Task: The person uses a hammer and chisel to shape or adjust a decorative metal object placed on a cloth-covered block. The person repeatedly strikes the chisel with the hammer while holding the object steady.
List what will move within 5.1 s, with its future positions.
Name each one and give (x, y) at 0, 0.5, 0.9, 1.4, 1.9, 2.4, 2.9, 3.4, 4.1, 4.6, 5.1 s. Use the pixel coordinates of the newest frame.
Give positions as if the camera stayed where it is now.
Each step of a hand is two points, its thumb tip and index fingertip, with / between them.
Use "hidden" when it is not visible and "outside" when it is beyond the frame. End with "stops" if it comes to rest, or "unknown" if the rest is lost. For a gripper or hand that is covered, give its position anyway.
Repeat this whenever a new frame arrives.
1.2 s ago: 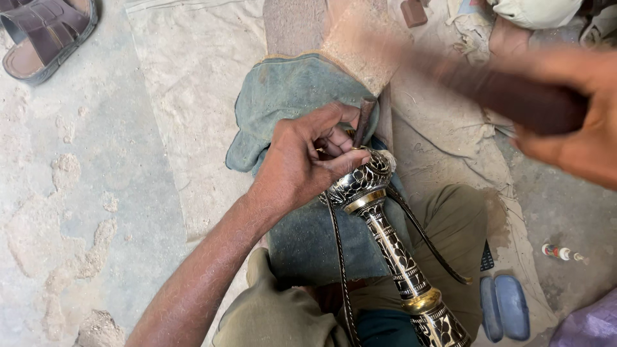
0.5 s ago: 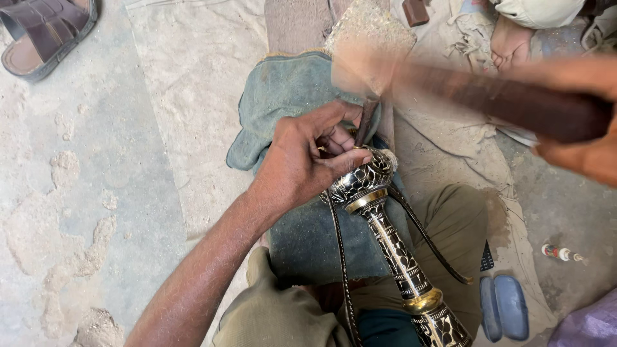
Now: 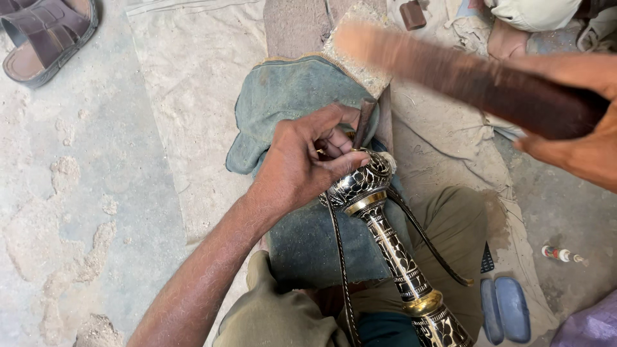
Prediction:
dark wooden mallet stick: (477, 82) (562, 66) (484, 77) (478, 100) (484, 82) (492, 103) (571, 62) (598, 133) (552, 134) (485, 54) (484, 39)
small steel chisel: (362, 124) (363, 121) (359, 126) (362, 123) (360, 126) (365, 130) (353, 125) (358, 127) (365, 122) (371, 122) (375, 119)
left hand: (367, 160)/(364, 122) (367, 157)/(362, 121) (367, 159)/(365, 117) (367, 158)/(362, 121) (366, 159)/(364, 119) (367, 161)/(365, 120) (361, 155)/(356, 125) (364, 160)/(355, 130) (371, 151)/(368, 108) (376, 152)/(374, 106) (371, 153)/(377, 116)
right hand: (515, 138)/(506, 83) (510, 129)/(510, 54) (517, 140)/(499, 81) (517, 139)/(498, 78) (527, 137)/(496, 83) (542, 133)/(512, 77) (535, 134)/(509, 100) (525, 123)/(509, 77) (499, 166)/(519, 114) (473, 139)/(471, 82) (472, 135)/(470, 87)

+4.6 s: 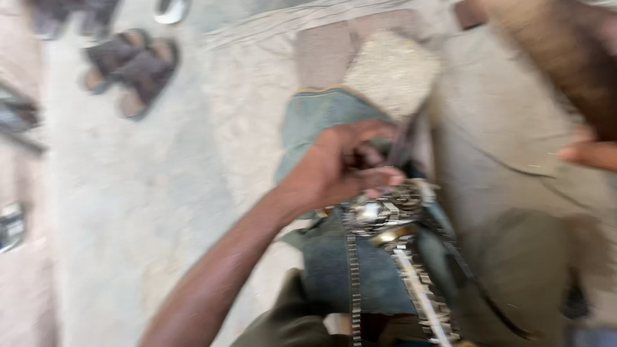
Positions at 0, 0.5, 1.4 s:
dark wooden mallet stick: (559, 58) (561, 38) (557, 89)
right hand: (543, 159)/(541, 92) (545, 153)/(542, 96) (596, 174)/(567, 123)

